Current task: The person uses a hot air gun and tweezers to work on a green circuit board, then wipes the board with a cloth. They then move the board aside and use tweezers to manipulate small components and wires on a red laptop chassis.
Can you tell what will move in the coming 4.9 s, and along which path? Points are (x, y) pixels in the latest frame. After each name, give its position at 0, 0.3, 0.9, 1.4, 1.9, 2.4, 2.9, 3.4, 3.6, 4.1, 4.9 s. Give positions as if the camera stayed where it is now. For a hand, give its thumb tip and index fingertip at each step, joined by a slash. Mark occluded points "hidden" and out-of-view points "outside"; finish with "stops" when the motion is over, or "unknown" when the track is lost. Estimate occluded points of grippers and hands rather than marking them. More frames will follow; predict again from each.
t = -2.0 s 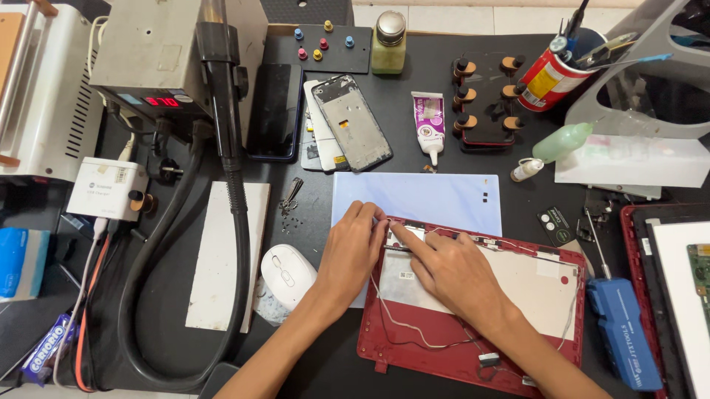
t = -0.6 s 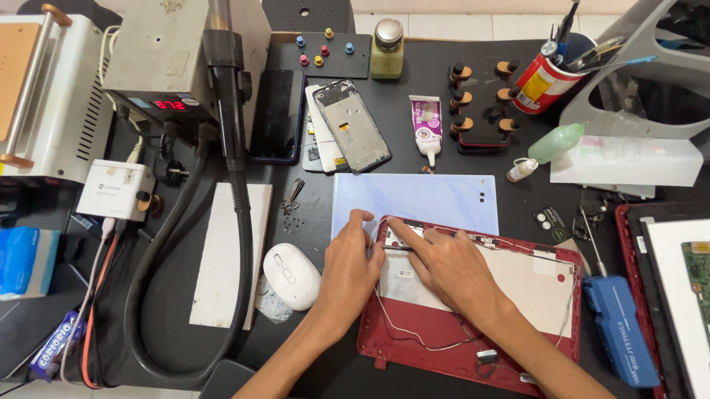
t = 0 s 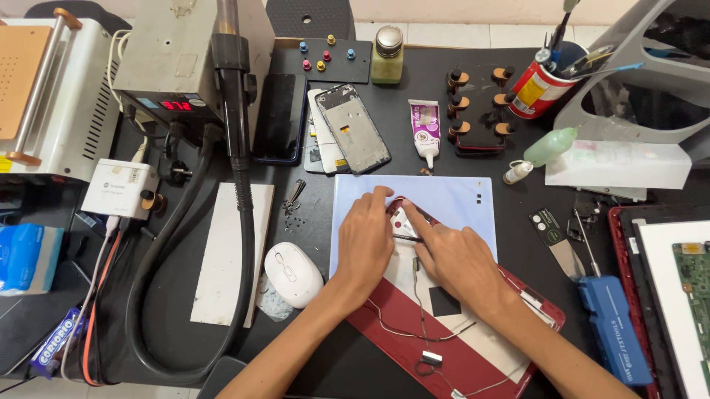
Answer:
metal tweezers: (413, 239) (415, 239) (414, 240) (414, 239) (412, 240) (413, 240) (412, 241) (412, 241) (413, 240) (415, 234) (495, 208)
left hand: (386, 215)/(388, 194) (391, 215)/(385, 196) (378, 234)/(374, 204) (391, 210)/(387, 209) (390, 220)/(385, 215) (386, 223)/(388, 215) (392, 210)/(382, 214) (388, 213)/(377, 215) (380, 217)/(371, 219) (381, 218)/(370, 218) (375, 241)/(357, 199)
right hand: (418, 246)/(410, 201) (419, 246)/(412, 202) (418, 248)/(411, 201) (418, 248)/(410, 202) (417, 249)/(409, 201) (418, 249)/(407, 204) (418, 249)/(406, 204) (418, 248)/(406, 206) (419, 248)/(404, 206) (418, 240)/(408, 202) (470, 211)/(463, 193)

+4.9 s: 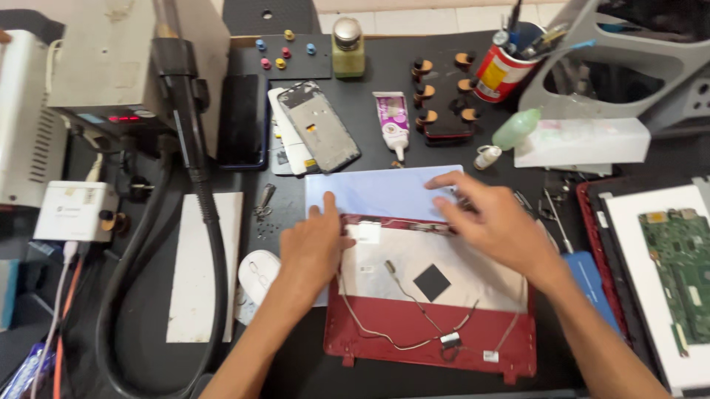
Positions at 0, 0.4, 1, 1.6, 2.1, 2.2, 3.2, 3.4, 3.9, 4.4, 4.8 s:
metal tweezers: (464, 201) (555, 213) (531, 246) (498, 260) (498, 264) (496, 264) (497, 262) (497, 263) (505, 261) stops
left hand: (350, 243)/(328, 201) (410, 255)/(409, 218) (442, 267)/(442, 228) (449, 268)/(436, 242) (436, 258)/(427, 242) (434, 254)/(428, 239) (432, 257)/(432, 240) (432, 258)/(430, 240) (428, 263)/(429, 238) (428, 264)/(431, 239) (419, 268)/(429, 236)
right hand: (439, 206)/(431, 187) (548, 225)/(521, 210) (513, 253)/(517, 238) (488, 268)/(498, 257) (487, 270)/(496, 262) (486, 271)/(494, 261) (484, 270)/(495, 260) (484, 272)/(493, 262) (486, 263)/(499, 255) stops

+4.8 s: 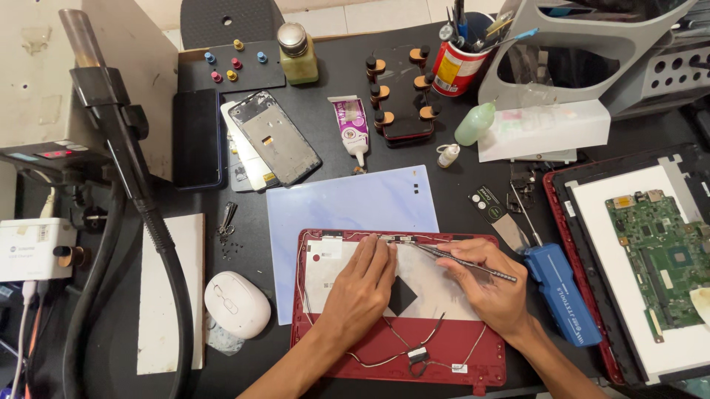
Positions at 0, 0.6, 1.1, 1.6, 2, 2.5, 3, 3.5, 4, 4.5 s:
metal tweezers: (464, 262) (460, 259) (461, 260) (485, 262) (481, 264) (480, 263) (481, 264) (479, 258) stops
left hand: (383, 276)/(389, 243) (382, 275)/(392, 239) (384, 275)/(396, 242) (392, 274)/(406, 244) (396, 276)/(410, 245) (398, 277)/(412, 242) (395, 277)/(412, 242) (392, 274)/(410, 238) (401, 276)/(411, 240) (401, 278)/(413, 238)
right hand: (445, 264)/(456, 256) (441, 266)/(450, 255) (439, 266)/(449, 253) (463, 268)/(475, 257) (459, 267)/(470, 258) (459, 267)/(471, 256) (459, 265)/(469, 257) (457, 258)/(466, 250) stops

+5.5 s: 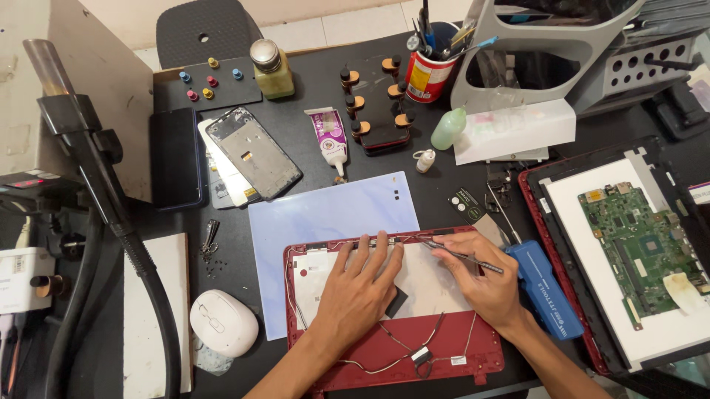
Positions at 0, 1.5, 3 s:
metal tweezers: (460, 255) (475, 268) (478, 266)
left hand: (389, 286)/(396, 245) (407, 275)/(405, 249) (401, 276)/(405, 247)
right hand: (438, 256)/(447, 248) (454, 270)/(468, 260) (457, 268)/(469, 259)

